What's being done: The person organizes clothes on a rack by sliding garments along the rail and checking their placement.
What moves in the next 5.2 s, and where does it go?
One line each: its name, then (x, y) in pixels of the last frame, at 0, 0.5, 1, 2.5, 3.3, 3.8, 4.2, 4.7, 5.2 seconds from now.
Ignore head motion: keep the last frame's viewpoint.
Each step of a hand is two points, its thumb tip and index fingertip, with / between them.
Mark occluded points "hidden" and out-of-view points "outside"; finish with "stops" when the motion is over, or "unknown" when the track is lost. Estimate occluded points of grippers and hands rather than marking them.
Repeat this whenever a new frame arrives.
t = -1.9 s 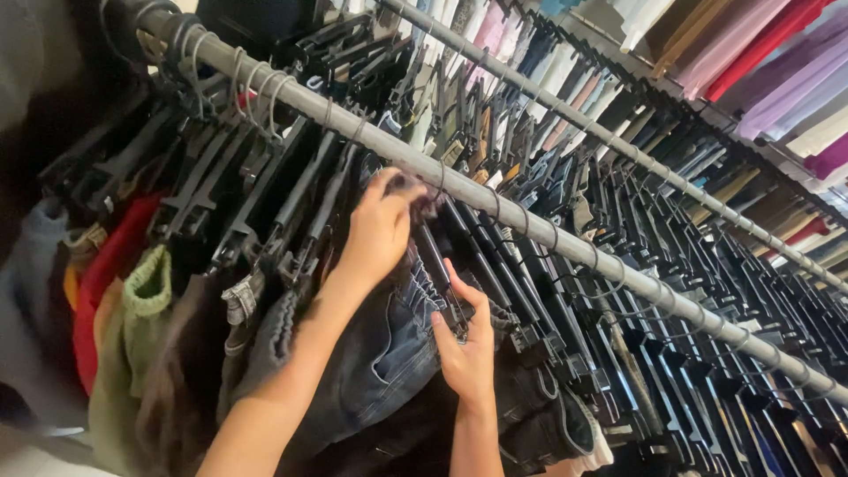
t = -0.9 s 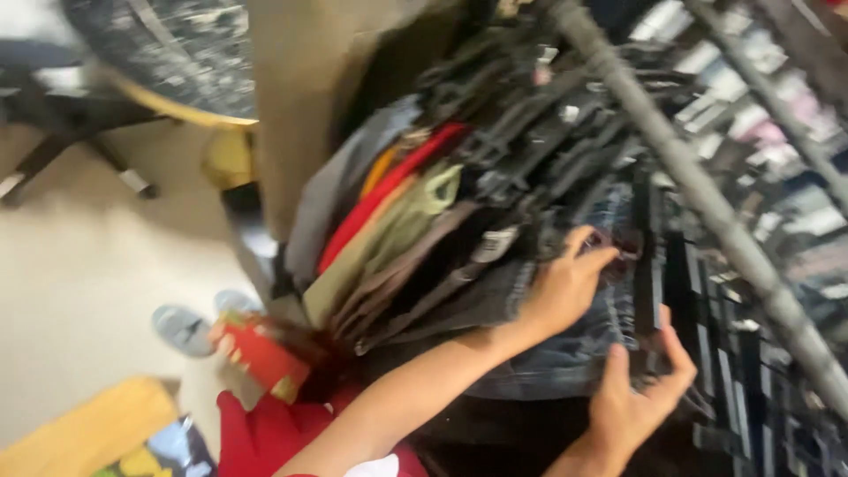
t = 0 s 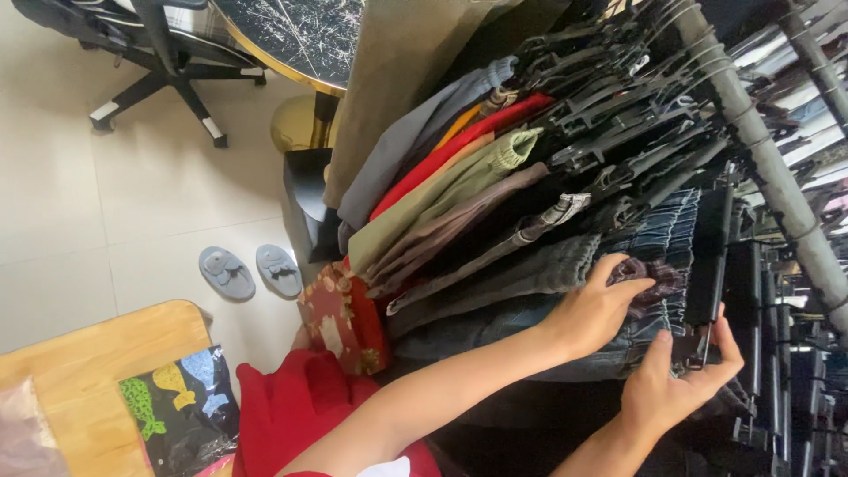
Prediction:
purple patterned cloth: (649, 284) (643, 288) (640, 285) (730, 216) (719, 222) (726, 314) (727, 312) (616, 333) (655, 262)
blue denim shorts on hanger: (623, 342) (617, 359) (633, 346) (641, 349) (638, 300) (622, 327) (602, 342) (692, 314) (692, 314)
left hand: (626, 303)/(649, 283) (622, 307)/(644, 288) (625, 304)/(646, 291) (715, 226)/(730, 180) (712, 213)/(736, 203) (700, 318)/(744, 313) (691, 314)/(729, 312) (581, 341)/(601, 303) (612, 245)/(650, 186)
right hand: (668, 337)/(718, 319) (671, 337)/(721, 324) (670, 336)/(727, 328) (686, 339)/(742, 324) (678, 322)/(727, 314) (675, 338)/(719, 335) (668, 335)/(732, 337) (569, 344)/(641, 335) (641, 266)/(700, 273)

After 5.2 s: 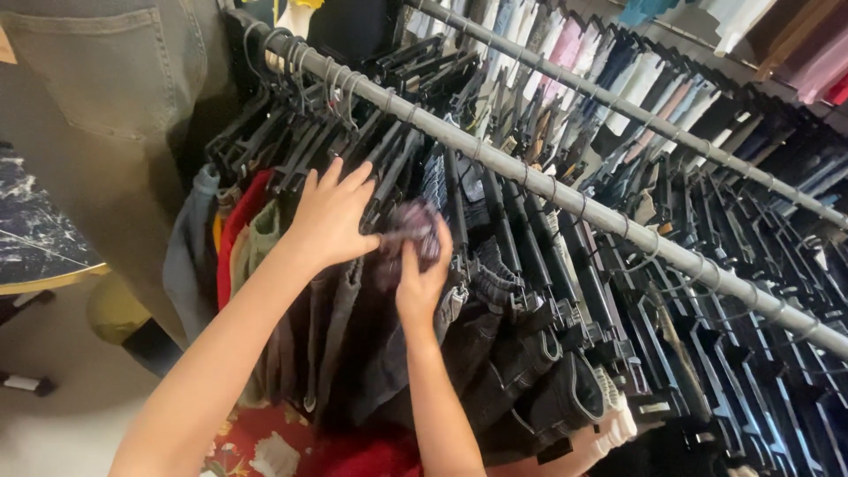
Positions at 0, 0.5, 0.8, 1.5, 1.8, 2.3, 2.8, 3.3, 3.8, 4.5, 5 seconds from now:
purple patterned cloth: (412, 233) (375, 191) (397, 171) (397, 137) (420, 118) (407, 157) (368, 182) (358, 255) (309, 325) (278, 358) (325, 337)
dark gray shorts on hanger: (344, 298) (317, 286) (318, 279) (317, 280) (323, 280) (317, 283) (311, 282) (314, 284) (352, 274) (333, 292) (395, 309)
left hand: (376, 243)/(370, 186) (354, 224)/(363, 190) (352, 220)/(367, 182) (350, 216)/(371, 175) (353, 217)/(369, 178) (349, 216)/(367, 179) (349, 216)/(362, 180) (347, 222)/(369, 176) (264, 344)/(298, 299) (250, 352)/(259, 322) (311, 333)/(311, 299)
right hand: (407, 242)/(441, 219) (377, 212)/(372, 178) (401, 185)/(403, 151) (400, 141)/(391, 119) (408, 134)/(409, 106) (409, 170)/(415, 134) (364, 206)/(355, 177) (372, 247)/(355, 211) (330, 356)/(311, 322) (323, 216)/(372, 172) (417, 248)/(435, 201)

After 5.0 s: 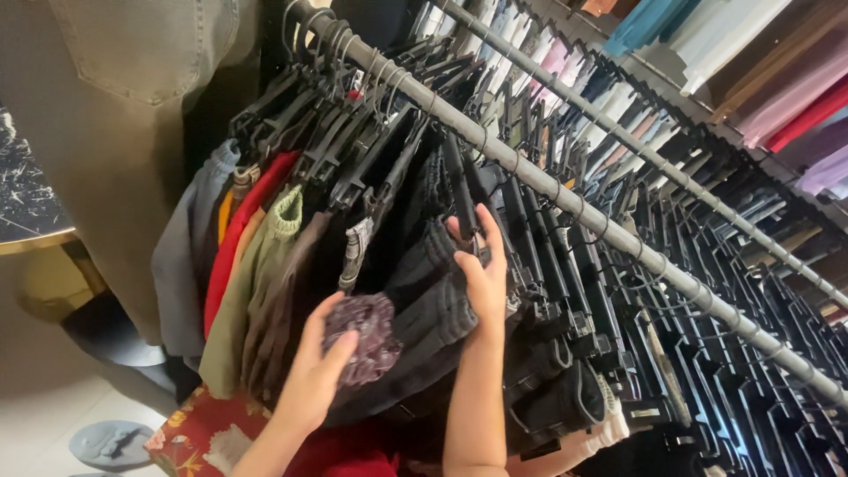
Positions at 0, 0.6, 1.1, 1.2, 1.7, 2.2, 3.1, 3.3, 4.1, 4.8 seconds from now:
purple patterned cloth: (362, 337) (465, 193) (474, 214) (468, 179) (444, 162) (470, 125) (476, 202) (466, 206) (475, 206) (388, 295)
dark gray shorts on hanger: (424, 311) (434, 326) (439, 321) (444, 314) (448, 311) (449, 317) (439, 321) (445, 331) (450, 329) (461, 302)
left hand: (352, 333)/(344, 297) (463, 188)/(469, 178) (478, 216)/(481, 204) (466, 176)/(468, 172) (441, 160)/(440, 148) (451, 134)/(468, 126) (468, 221)/(489, 215) (452, 223)/(470, 212) (460, 223)/(473, 202) (356, 295)/(388, 265)
right hand: (459, 254)/(479, 209) (467, 259)/(481, 220) (467, 260)/(480, 225) (471, 258)/(478, 215) (475, 261)/(483, 218) (476, 260)/(484, 216) (469, 261)/(486, 223) (469, 260)/(485, 216) (468, 263)/(483, 221) (359, 330)/(409, 265)

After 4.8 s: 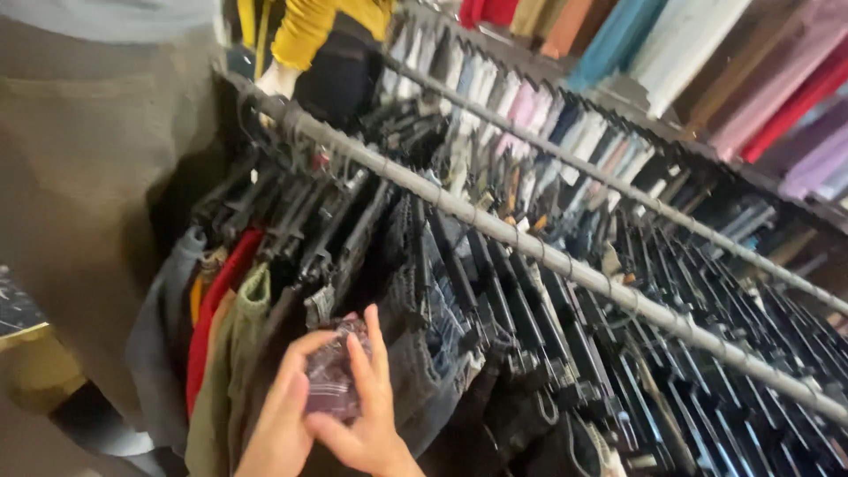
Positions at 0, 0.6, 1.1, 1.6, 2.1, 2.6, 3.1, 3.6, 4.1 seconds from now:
purple patterned cloth: (335, 371) (376, 254) (369, 217) (371, 222) (272, 347) (377, 210) (381, 198) (377, 201) (304, 357)
black white-stitched shorts on hanger: (319, 311) (318, 330) (306, 327) (303, 328) (297, 317) (296, 326) (293, 327) (294, 330) (287, 331)
left hand: (298, 377)/(340, 337) (348, 282)/(354, 227) (331, 271)/(347, 227) (326, 270)/(344, 225) (347, 263)/(347, 223) (328, 261)/(342, 221) (327, 260)/(344, 222) (329, 261)/(343, 223) (333, 266)/(340, 228)
right hand: (308, 411)/(352, 338) (368, 267)/(399, 237) (365, 226)/(391, 197) (372, 227)/(390, 203) (285, 354)/(280, 325) (379, 215)/(395, 193) (375, 219)/(377, 191) (369, 220)/(394, 186) (313, 364)/(308, 337)

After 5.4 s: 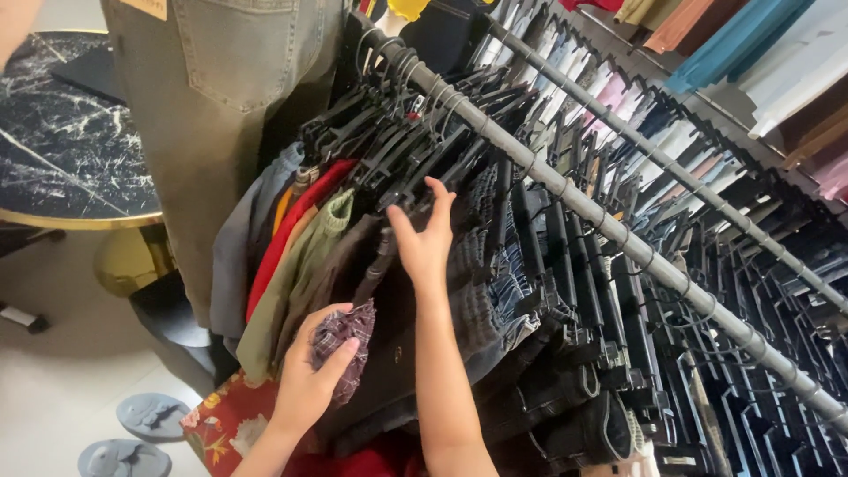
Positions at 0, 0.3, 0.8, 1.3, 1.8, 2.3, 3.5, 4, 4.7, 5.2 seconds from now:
purple patterned cloth: (343, 344) (368, 360) (425, 312) (482, 172) (484, 156) (474, 208) (474, 155) (473, 236) (445, 252) (430, 187)
black white-stitched shorts on hanger: (380, 265) (427, 294) (441, 327) (451, 300) (447, 292) (455, 305) (447, 285) (441, 321) (469, 300) (469, 300)
left hand: (351, 341)/(349, 311) (380, 360)/(380, 328) (417, 310)/(422, 277) (482, 175)/(481, 156) (485, 173)/(500, 162) (477, 234)/(492, 217) (479, 151)/(479, 146) (465, 250)/(480, 232) (443, 253)/(434, 194) (399, 214)/(400, 186)
right hand: (394, 210)/(424, 181) (456, 246)/(468, 211) (448, 252)/(481, 221) (492, 254)/(508, 228) (490, 251)/(503, 217) (492, 253)/(504, 218) (488, 253)/(502, 220) (481, 260)/(513, 227) (433, 271)/(454, 243) (418, 205)/(438, 177)

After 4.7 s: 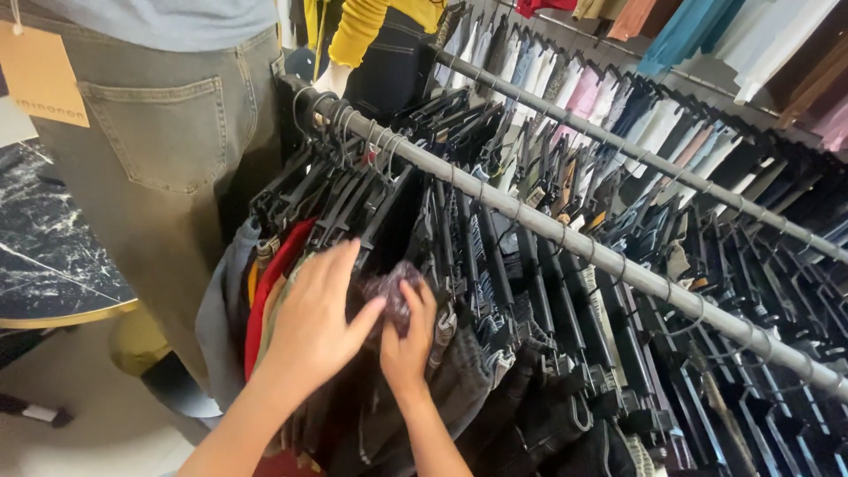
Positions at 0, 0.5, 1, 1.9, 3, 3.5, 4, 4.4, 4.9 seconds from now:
purple patterned cloth: (396, 291) (367, 229) (392, 198) (358, 216) (373, 208) (364, 214) (364, 211) (379, 218) (371, 190)
black shorts on hanger: (347, 378) (332, 335) (334, 314) (330, 318) (332, 323) (325, 327) stops
left hand: (379, 300)/(356, 242) (348, 259)/(347, 229) (333, 256)/(348, 213) (334, 253)/(347, 213) (332, 257)/(352, 216) (335, 256)/(352, 215) (333, 253)/(349, 216) stops
right hand: (389, 312)/(402, 281) (360, 249)/(373, 218) (388, 200)/(392, 193) (347, 229)/(358, 228) (377, 215)/(373, 199) (370, 222)/(366, 212) (366, 225)/(357, 217) (388, 217)/(384, 204) (368, 213)/(371, 187)

